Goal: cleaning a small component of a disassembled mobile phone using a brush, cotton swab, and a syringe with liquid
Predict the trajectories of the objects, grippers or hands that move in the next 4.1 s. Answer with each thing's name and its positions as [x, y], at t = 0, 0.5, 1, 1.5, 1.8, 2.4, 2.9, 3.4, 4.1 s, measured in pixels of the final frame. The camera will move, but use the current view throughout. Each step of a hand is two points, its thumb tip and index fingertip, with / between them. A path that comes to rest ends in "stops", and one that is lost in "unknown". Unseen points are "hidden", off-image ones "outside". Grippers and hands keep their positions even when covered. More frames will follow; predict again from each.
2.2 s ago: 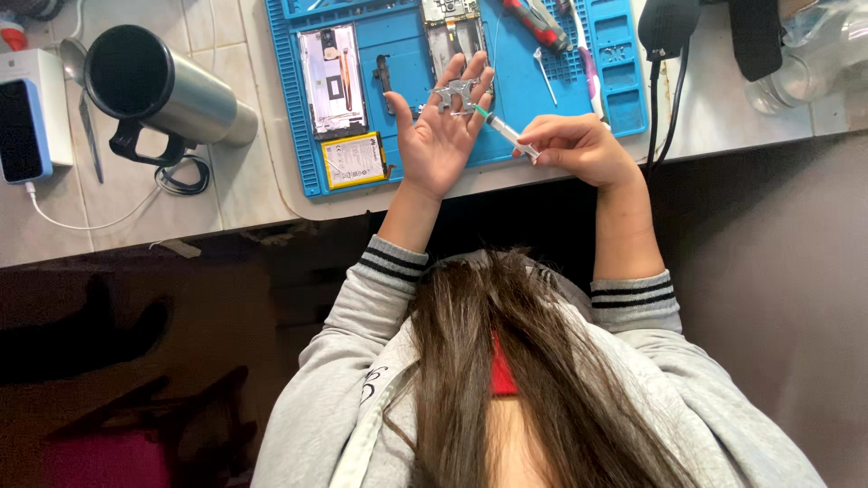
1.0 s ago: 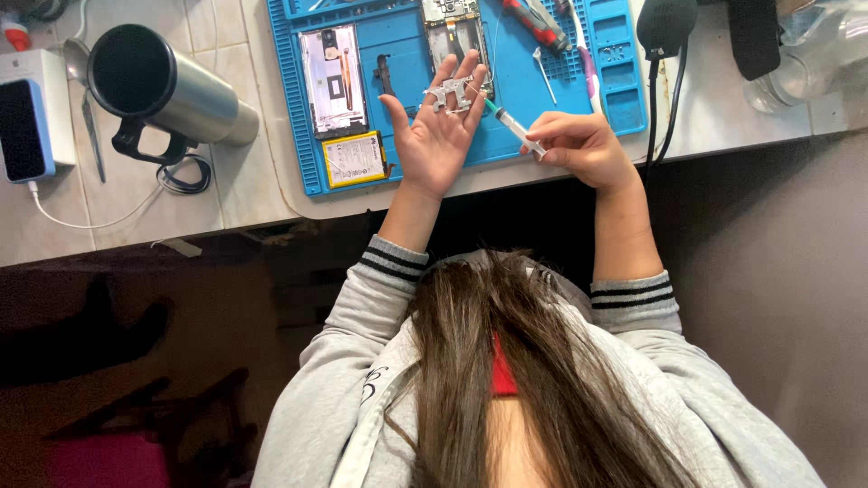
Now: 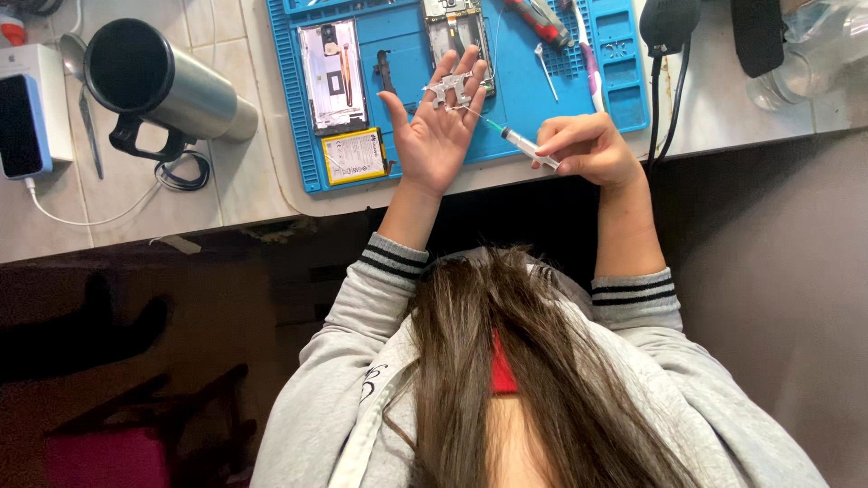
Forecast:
clear syringe with green needle hub: [525, 145] [524, 143] [524, 141] [524, 140] [524, 141] [524, 136] [528, 85] [522, 91] [522, 91]
pink and white toothbrush: [589, 57] [589, 57] [589, 57] [589, 57] [589, 57] [589, 57] [589, 57] [591, 59] [571, 74]
left hand: [383, 90]/[453, 53] [382, 91]/[454, 52] [380, 92]/[452, 52] [378, 94]/[451, 52] [377, 95]/[451, 52] [378, 94]/[452, 52] [380, 95]/[452, 52] [382, 92]/[454, 51] [414, 87]/[450, 53]
right hand: [558, 171]/[538, 151] [559, 171]/[540, 151] [559, 169]/[542, 149] [557, 169]/[540, 149] [557, 168]/[540, 148] [555, 167]/[541, 148] [522, 125]/[517, 99] [586, 91]/[605, 55] [592, 113]/[587, 86]

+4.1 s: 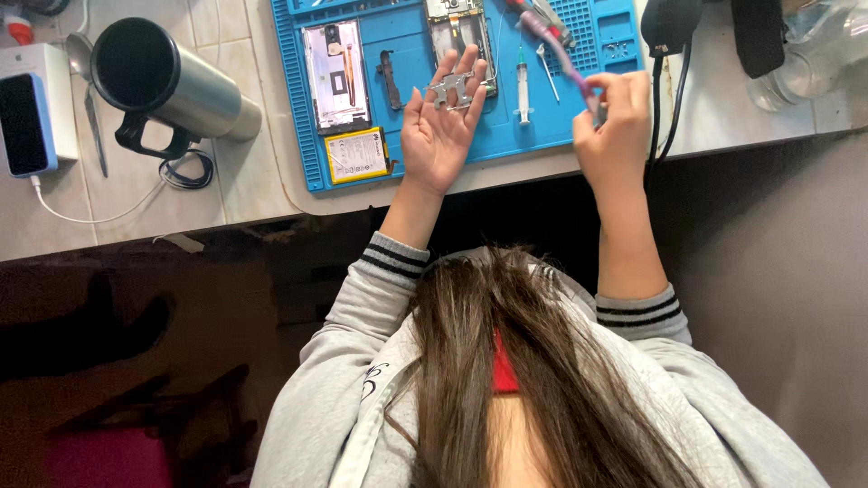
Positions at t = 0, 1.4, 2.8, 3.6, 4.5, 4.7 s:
small metal phone shield plate: [453, 89] [455, 96] [476, 102] [480, 104] [475, 101] [484, 93]
pink and white toothbrush: [574, 73] [491, 118] [519, 115] [533, 106] [524, 106] [529, 100]
left hand: [417, 86]/[453, 53] [402, 86]/[463, 60] [395, 88]/[493, 67] [398, 90]/[494, 72] [388, 95]/[484, 70] [391, 94]/[488, 68]
right hand: [594, 113]/[589, 86] [511, 153]/[489, 118] [578, 127]/[525, 112] [577, 112]/[535, 105] [554, 101]/[523, 105] [567, 102]/[529, 96]

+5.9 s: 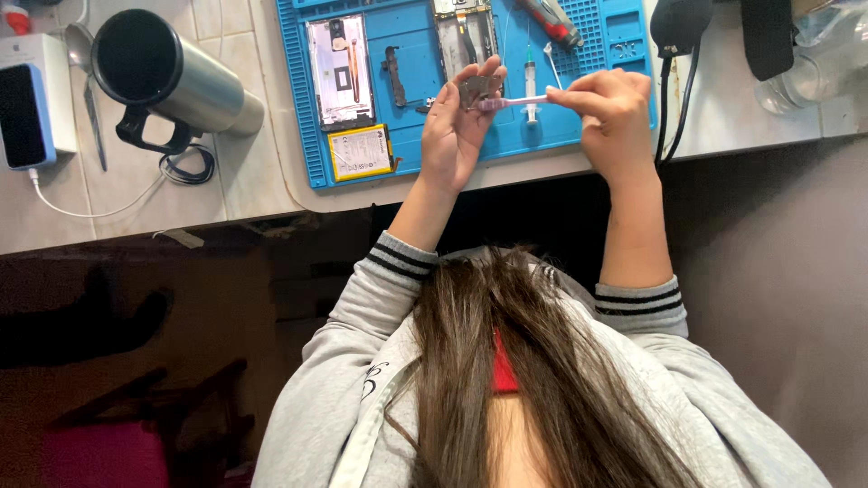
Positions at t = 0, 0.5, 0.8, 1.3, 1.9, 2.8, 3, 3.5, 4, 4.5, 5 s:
pink and white toothbrush: [545, 99] [533, 104] [539, 100] [551, 90] [532, 91] [535, 90] [522, 95] [555, 86] [541, 89] [531, 104] [536, 86]
left hand: [450, 83]/[475, 68] [463, 85]/[486, 64] [463, 86]/[487, 67] [449, 85]/[477, 64] [430, 86]/[490, 67] [425, 88]/[498, 72] [426, 87]/[495, 73] [416, 87]/[487, 66] stops
right hand: [589, 106]/[542, 94] [573, 97]/[541, 97] [578, 92]/[550, 90] [578, 95]/[548, 94] [574, 97]/[534, 92] [577, 109]/[538, 90] [566, 116]/[522, 92] [592, 106]/[553, 85] [579, 102]/[542, 89] [578, 112]/[533, 104] [588, 103]/[541, 83]

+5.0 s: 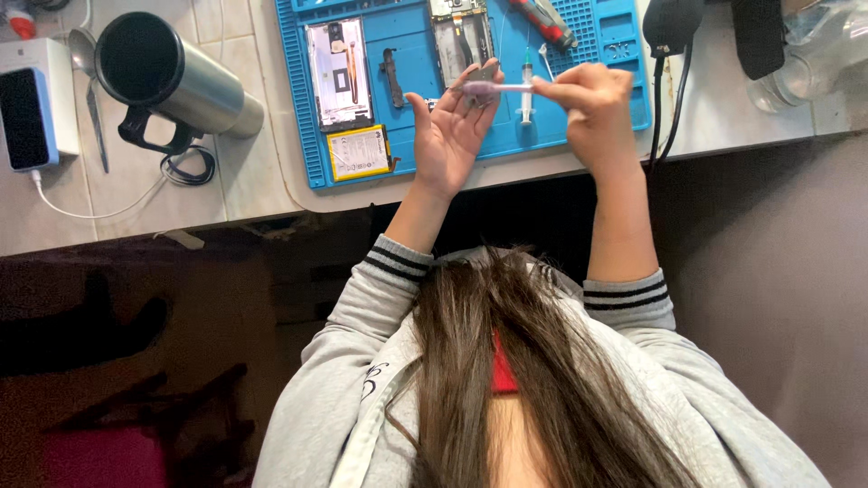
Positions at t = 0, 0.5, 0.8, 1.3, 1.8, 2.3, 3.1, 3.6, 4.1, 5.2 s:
small metal phone shield plate: [479, 85] [475, 86] [477, 85] [471, 77] [490, 89] [485, 86] [462, 86] stops
clear syringe with green needle hub: [526, 92] [526, 92] [526, 92] [526, 92] [526, 92] [526, 92] [526, 92] [526, 92] [526, 92] [509, 131]
pink and white toothbrush: [530, 88] [517, 99] [518, 95] [549, 88] [542, 61] [515, 101] [593, 67] stops
left hand: [408, 92]/[479, 66] [407, 94]/[474, 67] [405, 93]/[476, 67] [410, 94]/[462, 66] [473, 102]/[468, 77] [460, 89]/[474, 65] [442, 94]/[452, 62] [452, 94]/[445, 59] [405, 92]/[443, 60] [396, 93]/[446, 58]
right hand: [582, 104]/[535, 84] [559, 110]/[515, 99] [563, 105]/[517, 91] [587, 101]/[552, 84] [520, 90]/[527, 59] [496, 90]/[515, 102] [591, 85]/[596, 70] [596, 88]/[621, 43] [518, 130]/[512, 98] [540, 153]/[522, 145]

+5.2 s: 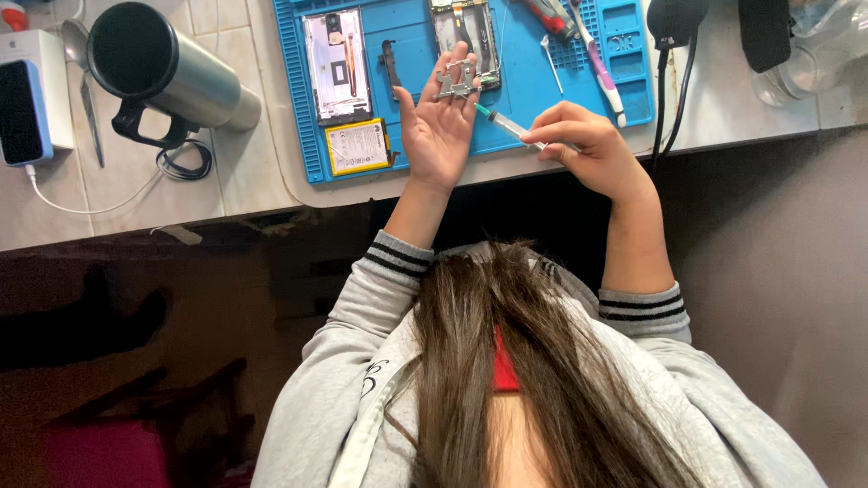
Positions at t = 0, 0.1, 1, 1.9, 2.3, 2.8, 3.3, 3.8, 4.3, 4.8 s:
clear syringe with green needle hub: [511, 126] [512, 127] [509, 124] [513, 125] [523, 128] [528, 119] [521, 111] [527, 112] [540, 88] [536, 79]
pink and white toothbrush: [598, 65] [598, 65] [598, 65] [598, 65] [598, 65] [598, 65] [598, 65] [598, 65] [598, 65] [598, 45]
left hand: [396, 86]/[446, 51] [396, 87]/[446, 51] [397, 88]/[448, 51] [394, 88]/[448, 51] [394, 88]/[448, 51] [395, 87]/[449, 51] [395, 88]/[449, 51] [395, 89]/[450, 52] [396, 90]/[450, 51] [377, 101]/[450, 53]
right hand: [542, 148]/[524, 141] [541, 150]/[523, 141] [536, 143]/[519, 136] [552, 141]/[524, 142] [552, 148]/[534, 143] [564, 140]/[540, 136] [560, 135]/[533, 131] [565, 135]/[536, 129] [536, 114]/[541, 80] [615, 71]/[617, 62]

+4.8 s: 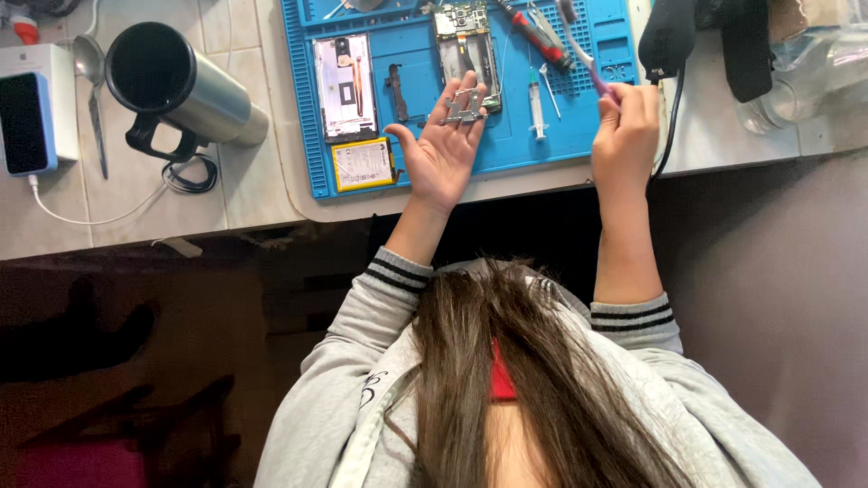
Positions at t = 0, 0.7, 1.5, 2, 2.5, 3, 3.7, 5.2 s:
small metal phone shield plate: [464, 107] [467, 110] [469, 113] [483, 118] [474, 114] [452, 115] [463, 118] [468, 126]
pink and white toothbrush: [595, 75] [512, 125] [538, 120] [540, 113] [524, 123] [525, 130] [515, 135] [543, 124]
left hand: [384, 120]/[454, 77] [384, 123]/[461, 80] [389, 118]/[466, 81] [395, 123]/[474, 84] [406, 122]/[464, 85] [398, 120]/[440, 79] [393, 125]/[453, 82] [484, 144]/[480, 92]
right hand: [609, 98]/[611, 90] [535, 145]/[514, 124] [577, 133]/[538, 118] [581, 121]/[546, 113] [549, 130]/[528, 125] [555, 142]/[521, 130] [533, 142]/[514, 140] [580, 142]/[546, 124]

